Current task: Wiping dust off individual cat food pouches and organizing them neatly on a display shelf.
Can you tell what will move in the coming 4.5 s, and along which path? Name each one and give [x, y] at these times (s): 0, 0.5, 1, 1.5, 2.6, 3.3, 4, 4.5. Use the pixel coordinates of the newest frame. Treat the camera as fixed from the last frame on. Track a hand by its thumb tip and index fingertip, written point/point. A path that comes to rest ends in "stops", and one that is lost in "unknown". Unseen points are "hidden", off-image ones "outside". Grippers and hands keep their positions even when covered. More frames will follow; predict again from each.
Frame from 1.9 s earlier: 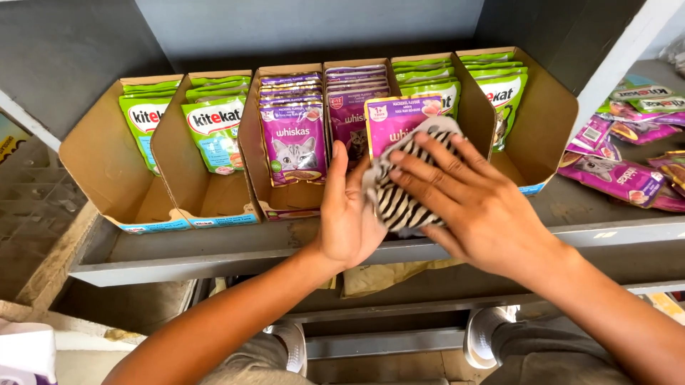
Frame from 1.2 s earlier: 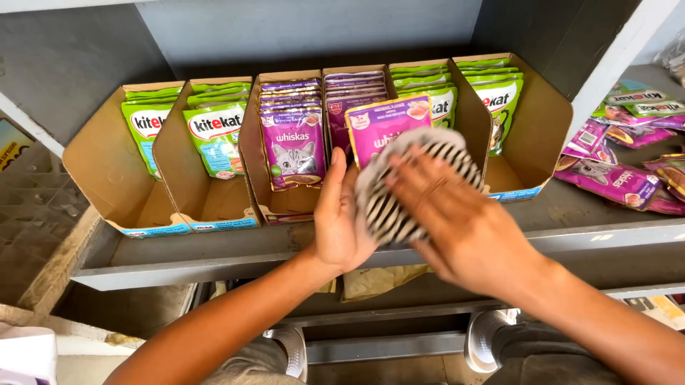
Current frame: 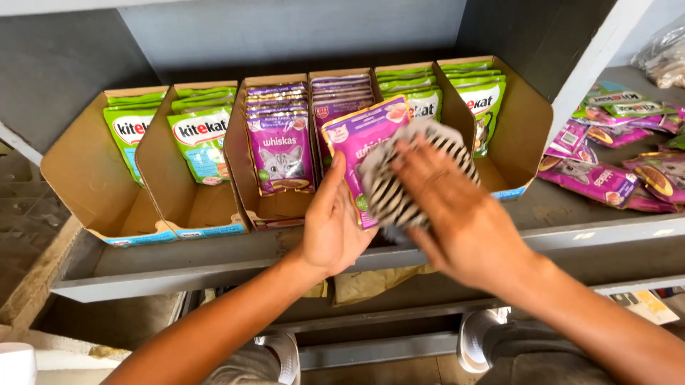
black-and-white striped cloth: [412, 180] [392, 203] [387, 215] [411, 189] [413, 186] [398, 221] [396, 225] [419, 194]
purple Whiskas pouch: [375, 158] [358, 148] [374, 152] [365, 149] [338, 142] [345, 147] [342, 150] [338, 154]
left hand: [340, 159]/[384, 139] [332, 159]/[371, 148] [348, 158]/[400, 157] [340, 157]/[395, 139] [319, 141]/[379, 117] [308, 146]/[365, 135] [309, 140]/[381, 122] [313, 142]/[370, 116]
right hand: [409, 226]/[398, 160] [399, 250]/[376, 190] [392, 270]/[362, 212] [405, 235]/[394, 167] [413, 242]/[388, 178] [406, 263]/[367, 219] [405, 266]/[371, 223] [426, 249]/[395, 185]

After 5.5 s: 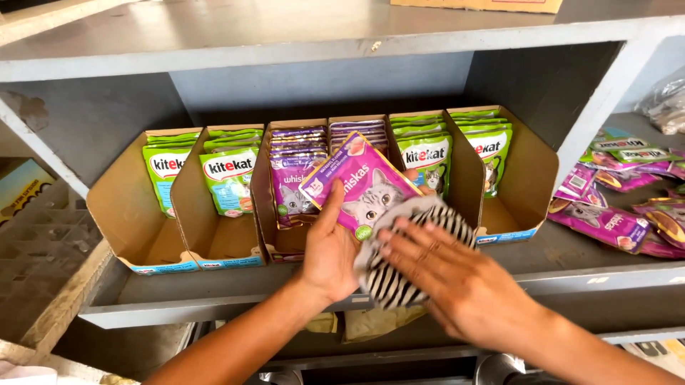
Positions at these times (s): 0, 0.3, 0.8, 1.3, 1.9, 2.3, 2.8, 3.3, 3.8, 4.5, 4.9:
black-and-white striped cloth: [409, 251] [412, 250] [465, 218] [403, 249] [411, 231] [403, 231] [498, 218] [442, 236] [409, 211] [408, 219] [405, 230]
purple Whiskas pouch: [362, 192] [367, 188] [365, 194] [398, 190] [410, 190] [419, 195] [430, 202] [407, 202] [397, 198] [382, 191] [391, 190]
left hand: [337, 184]/[399, 178] [343, 186]/[391, 175] [348, 184]/[392, 163] [323, 188]/[405, 187] [337, 197]/[421, 193] [341, 201]/[417, 184] [399, 212]/[387, 152] [393, 209]/[401, 163] [341, 203]/[413, 185] [346, 200]/[406, 178] [342, 201]/[391, 180]
right hand: [429, 299]/[386, 247] [431, 298]/[388, 246] [471, 256]/[455, 198] [407, 289]/[374, 247] [400, 284]/[386, 224] [406, 277]/[386, 215] [463, 230]/[470, 228] [419, 264]/[433, 229] [402, 248]/[399, 183] [401, 268]/[391, 205] [405, 266]/[396, 209]

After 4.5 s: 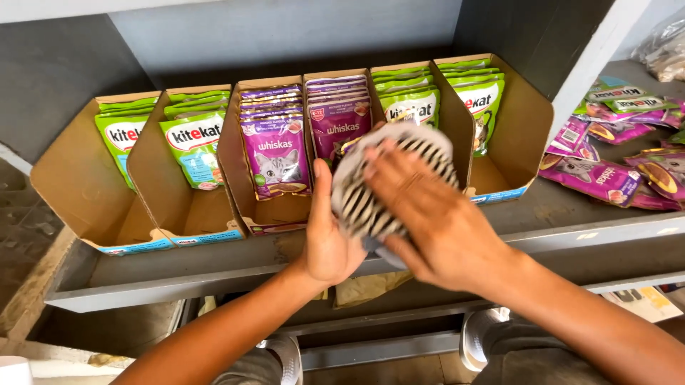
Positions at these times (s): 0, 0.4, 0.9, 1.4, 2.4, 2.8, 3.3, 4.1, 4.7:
black-and-white striped cloth: [387, 184] [385, 196] [390, 200] [401, 186] [379, 202] [394, 191] [380, 217] [399, 187] [398, 194]
purple Whiskas pouch: [359, 155] [369, 154] [373, 165] [373, 177] [386, 161] [374, 179] [376, 162] stops
left hand: [318, 167]/[384, 139] [314, 168]/[369, 142] [329, 170]/[389, 155] [333, 171]/[385, 148] [316, 177]/[390, 163] [304, 175]/[382, 145] [306, 169]/[379, 163] [313, 168]/[381, 148] [319, 169]/[395, 154]
right hand: [382, 238]/[368, 169] [387, 235]/[374, 173] [389, 251]/[370, 186] [395, 229]/[386, 163] [385, 256]/[358, 195] [396, 236]/[380, 172] [386, 270]/[360, 205] [396, 246]/[380, 178] [395, 250]/[376, 183]

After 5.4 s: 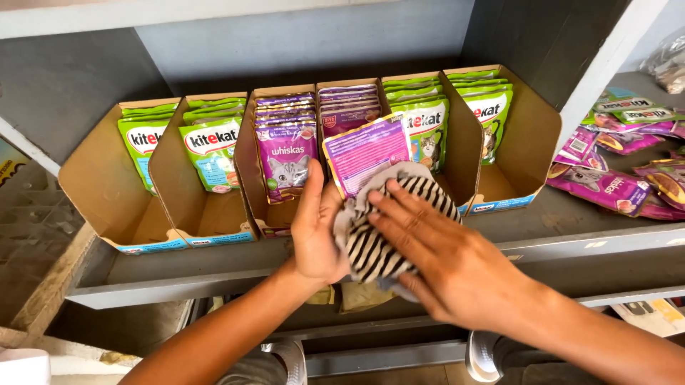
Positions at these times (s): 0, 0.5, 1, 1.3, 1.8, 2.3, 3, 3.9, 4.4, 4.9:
black-and-white striped cloth: [394, 227] [408, 193] [384, 218] [387, 215] [396, 216] [425, 202] [417, 205] [408, 211] [381, 240] [377, 219]
purple Whiskas pouch: [372, 168] [376, 171] [374, 163] [378, 166] [362, 155] [364, 168] [341, 164] [350, 163] [361, 166] [377, 170]
left hand: [306, 169]/[383, 161] [320, 166]/[391, 143] [332, 169]/[389, 164] [327, 165]/[384, 156] [323, 175]/[354, 148] [347, 161]/[414, 139] [321, 158]/[398, 134] [334, 161]/[398, 137] [290, 163]/[370, 140] [310, 173]/[395, 170]
right hand: [400, 275]/[375, 212] [401, 246]/[390, 181] [395, 260]/[369, 201] [395, 263]/[371, 203] [399, 270]/[374, 210] [426, 253]/[413, 185] [413, 256]/[399, 191] [411, 258]/[395, 192] [398, 274]/[360, 237] [385, 267]/[351, 221]

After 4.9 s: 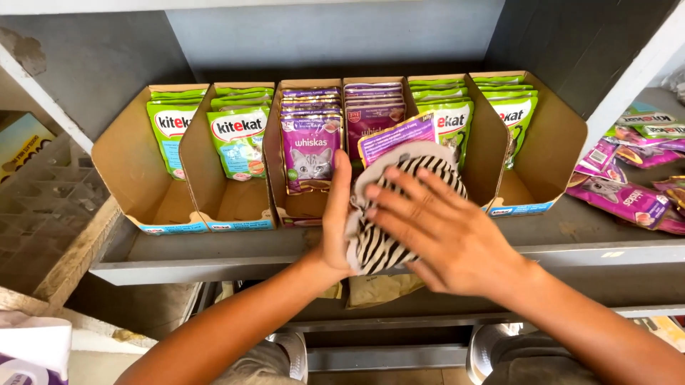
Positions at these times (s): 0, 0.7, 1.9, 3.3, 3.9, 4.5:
black-and-white striped cloth: [398, 210] [425, 196] [373, 221] [357, 229] [356, 229] [356, 236]
purple Whiskas pouch: [401, 160] [403, 146] [336, 88] [326, 160] [329, 173] [315, 140]
left hand: [335, 160]/[419, 162] [348, 145]/[440, 117] [280, 72]/[263, 66] [291, 131]/[300, 134] [310, 138]/[318, 134] [332, 206]/[331, 202]
right hand: [403, 257]/[374, 210] [392, 248]/[434, 151] [394, 247]/[367, 190] [362, 244]/[347, 201] [359, 245]/[346, 202] [362, 249]/[349, 203]

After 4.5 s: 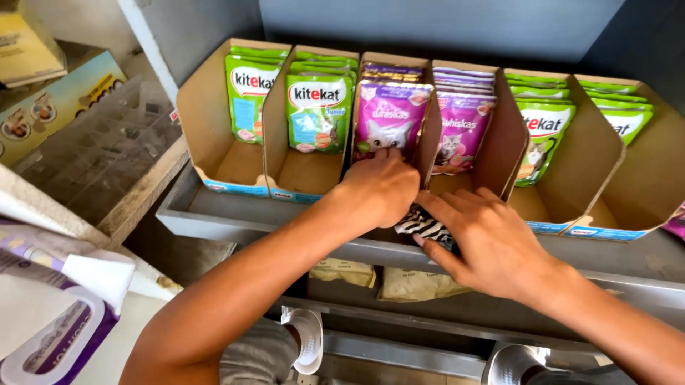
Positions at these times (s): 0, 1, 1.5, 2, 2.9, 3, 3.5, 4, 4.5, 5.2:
black-and-white striped cloth: [426, 226] [442, 220] [452, 217] [535, 258] outside outside outside outside outside outside
left hand: [399, 192]/[396, 188] [437, 205]/[422, 205] [631, 320]/[626, 307] outside outside outside outside outside outside outside
right hand: [431, 240]/[424, 191] [440, 243]/[438, 214] [465, 239]/[457, 198] unknown

